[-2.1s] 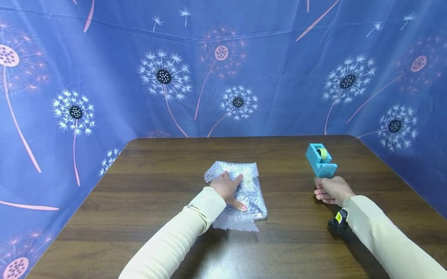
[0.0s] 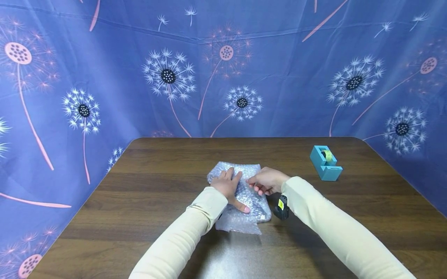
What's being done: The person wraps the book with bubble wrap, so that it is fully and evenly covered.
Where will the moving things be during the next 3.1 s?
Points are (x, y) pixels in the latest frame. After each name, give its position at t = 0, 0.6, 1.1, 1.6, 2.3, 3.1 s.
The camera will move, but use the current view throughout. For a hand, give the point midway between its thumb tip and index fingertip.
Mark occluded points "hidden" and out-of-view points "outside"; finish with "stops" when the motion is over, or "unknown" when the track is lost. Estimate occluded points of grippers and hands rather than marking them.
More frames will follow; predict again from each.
right hand: (254, 186) (258, 192) (259, 184) (260, 190) stops

